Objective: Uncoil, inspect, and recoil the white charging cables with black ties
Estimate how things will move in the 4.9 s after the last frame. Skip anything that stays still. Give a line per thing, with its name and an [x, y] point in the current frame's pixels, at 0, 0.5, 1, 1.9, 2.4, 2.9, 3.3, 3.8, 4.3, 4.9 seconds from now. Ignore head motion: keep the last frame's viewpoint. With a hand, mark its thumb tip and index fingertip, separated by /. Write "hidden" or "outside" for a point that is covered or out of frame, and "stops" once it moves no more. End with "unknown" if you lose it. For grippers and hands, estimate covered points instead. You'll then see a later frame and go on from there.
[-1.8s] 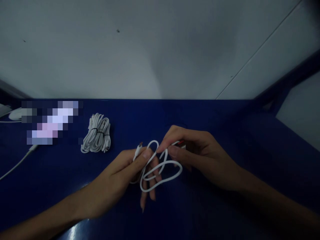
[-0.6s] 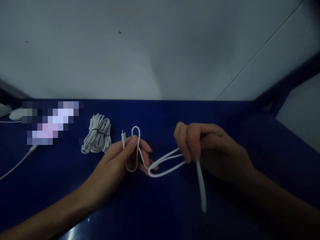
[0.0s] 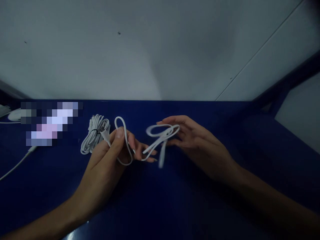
white USB charging cable: [153, 145] [144, 145] [151, 142] [154, 147] [158, 151] [157, 159] [158, 163] [159, 160] [162, 168] [157, 182]
left hand: [129, 130]/[138, 150] [130, 129]/[136, 149] [127, 129]/[131, 144] [137, 131]/[141, 148] [143, 135]/[149, 157] [140, 134]/[150, 154] [143, 140]/[158, 148] [139, 137]/[150, 146] [148, 137]/[153, 134] [141, 135]/[142, 134]
right hand: [176, 142]/[166, 124] [162, 155]/[159, 127] [183, 137]/[171, 130] [168, 151]/[168, 153] [167, 151]/[163, 126] [160, 158]/[159, 156] [164, 154]/[161, 156] [169, 146]/[164, 151] [168, 165]/[159, 167] [169, 176]/[167, 177]

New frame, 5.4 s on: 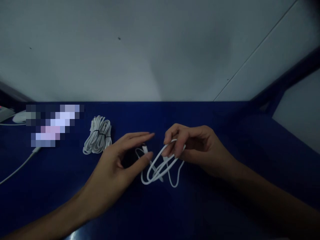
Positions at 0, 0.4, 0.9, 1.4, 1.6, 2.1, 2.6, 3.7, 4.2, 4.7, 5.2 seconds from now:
white USB charging cable: [160, 167] [166, 150] [168, 152] [164, 154] [164, 153] [167, 142] [168, 141] [159, 159] stops
left hand: [154, 151]/[155, 137] [136, 142]/[135, 131] [161, 164]/[155, 136] [162, 161]/[164, 143] [156, 150]/[160, 141] [142, 153]/[146, 130] [130, 138]/[121, 116] [136, 130]/[153, 131] [143, 135]/[161, 141] [146, 139]/[165, 145] [157, 152]/[171, 159]
right hand: [173, 158]/[177, 157] [180, 142]/[192, 141] [180, 146]/[193, 149] [181, 148]/[196, 150] [177, 150]/[192, 153] [186, 130]/[194, 134] [191, 125]/[197, 133] [173, 137]/[177, 142] [172, 138]/[174, 143] [173, 141]/[175, 142] [168, 148]/[164, 139]

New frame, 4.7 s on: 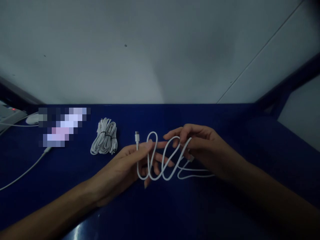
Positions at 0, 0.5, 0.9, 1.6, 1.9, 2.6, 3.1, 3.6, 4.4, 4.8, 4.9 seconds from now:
white USB charging cable: [165, 160] [165, 161] [163, 154] [160, 155] [159, 152] [157, 148] [159, 154] [155, 148] [156, 146] stops
left hand: [153, 141]/[170, 147] [164, 153]/[177, 160] [165, 151]/[167, 150] [167, 156]/[166, 154] [165, 153]/[162, 156] [162, 148]/[161, 151] [165, 154]/[160, 158] [161, 148]/[163, 151] stops
right hand: [179, 143]/[181, 144] [173, 149]/[170, 141] [176, 137]/[175, 136] [168, 144]/[161, 139] [171, 140]/[163, 138] [179, 135]/[181, 144] [172, 141]/[176, 151] [171, 142]/[166, 139] [168, 145]/[158, 142] [169, 141]/[164, 139] [170, 141]/[167, 140]

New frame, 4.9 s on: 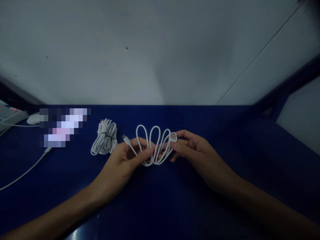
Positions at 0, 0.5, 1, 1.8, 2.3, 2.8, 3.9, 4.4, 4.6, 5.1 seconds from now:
white USB charging cable: [153, 147] [152, 145] [152, 146] [151, 142] [154, 141] [153, 143] [152, 142] [150, 141] [151, 141] [154, 145]
left hand: [157, 149]/[159, 150] [156, 144]/[157, 148] [154, 143]/[157, 147] [153, 141]/[154, 145] [150, 139]/[152, 142] [149, 140]/[154, 143] [151, 139]/[156, 142] [150, 140]/[155, 142] [148, 139]/[154, 140] [154, 143]/[159, 136]
right hand: [167, 142]/[165, 141] [170, 140]/[169, 129] [171, 139]/[162, 137] [175, 134]/[169, 134] [184, 125]/[176, 128] [184, 125]/[179, 130] [167, 144]/[165, 131] [166, 147]/[157, 146] [165, 145]/[161, 149] [164, 144]/[158, 139]

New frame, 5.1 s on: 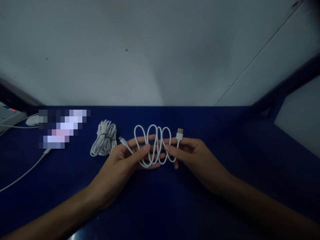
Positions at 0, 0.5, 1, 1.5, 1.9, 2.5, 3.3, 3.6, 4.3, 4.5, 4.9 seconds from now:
right hand: [164, 145]/[157, 140] [170, 139]/[161, 134] [166, 146]/[162, 136] [175, 135]/[167, 132] [173, 137]/[164, 148] [169, 139]/[161, 146] [165, 146]/[164, 144] [165, 145]/[164, 144] [164, 147]/[164, 142] [164, 148]/[165, 142] [165, 147]/[166, 142]

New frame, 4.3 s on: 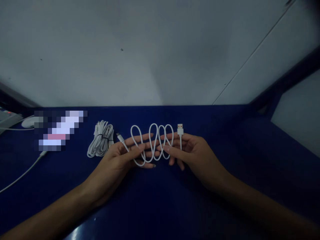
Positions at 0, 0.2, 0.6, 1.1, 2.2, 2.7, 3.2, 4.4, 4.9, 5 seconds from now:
right hand: [160, 146]/[160, 141] [160, 146]/[161, 140] [160, 146]/[162, 141] [166, 140]/[162, 141] stops

